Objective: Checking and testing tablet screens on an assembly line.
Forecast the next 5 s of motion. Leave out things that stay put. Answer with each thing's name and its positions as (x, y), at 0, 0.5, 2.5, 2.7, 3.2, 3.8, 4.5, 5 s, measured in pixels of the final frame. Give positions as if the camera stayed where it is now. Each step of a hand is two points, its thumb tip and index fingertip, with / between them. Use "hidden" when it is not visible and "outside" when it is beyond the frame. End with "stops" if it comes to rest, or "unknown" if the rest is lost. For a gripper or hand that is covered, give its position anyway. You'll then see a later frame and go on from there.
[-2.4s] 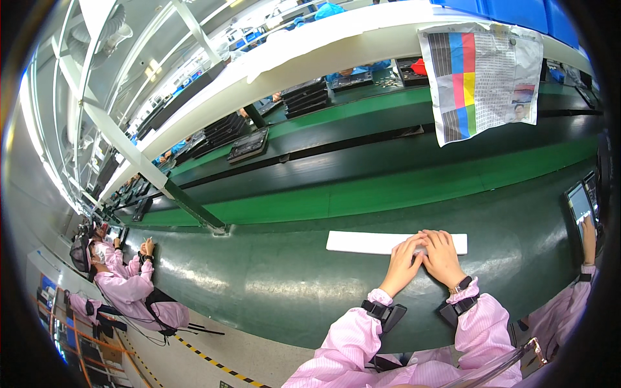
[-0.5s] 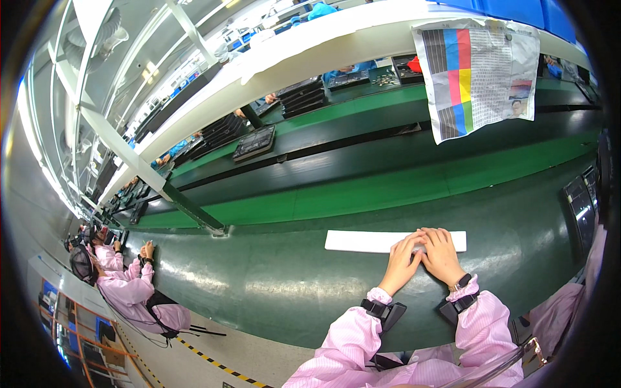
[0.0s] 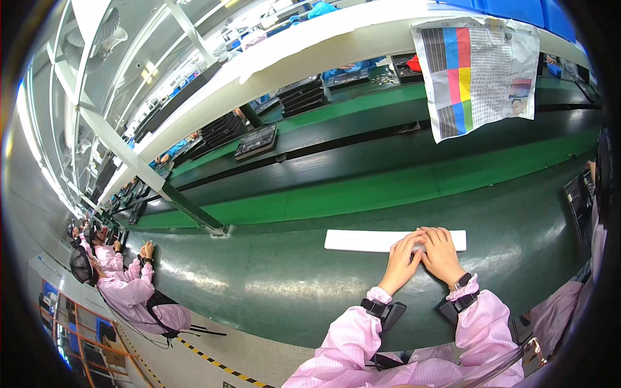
left hand: (421, 254)/(423, 242) (422, 254)/(424, 242) (421, 255)/(423, 242) (421, 256)/(423, 242) (412, 255)/(415, 244) (412, 251)/(412, 242) stops
right hand: (422, 255)/(424, 238) (422, 255)/(424, 239) (422, 255)/(424, 238) (422, 256)/(422, 239) (412, 254)/(417, 238) (408, 253)/(412, 240) stops

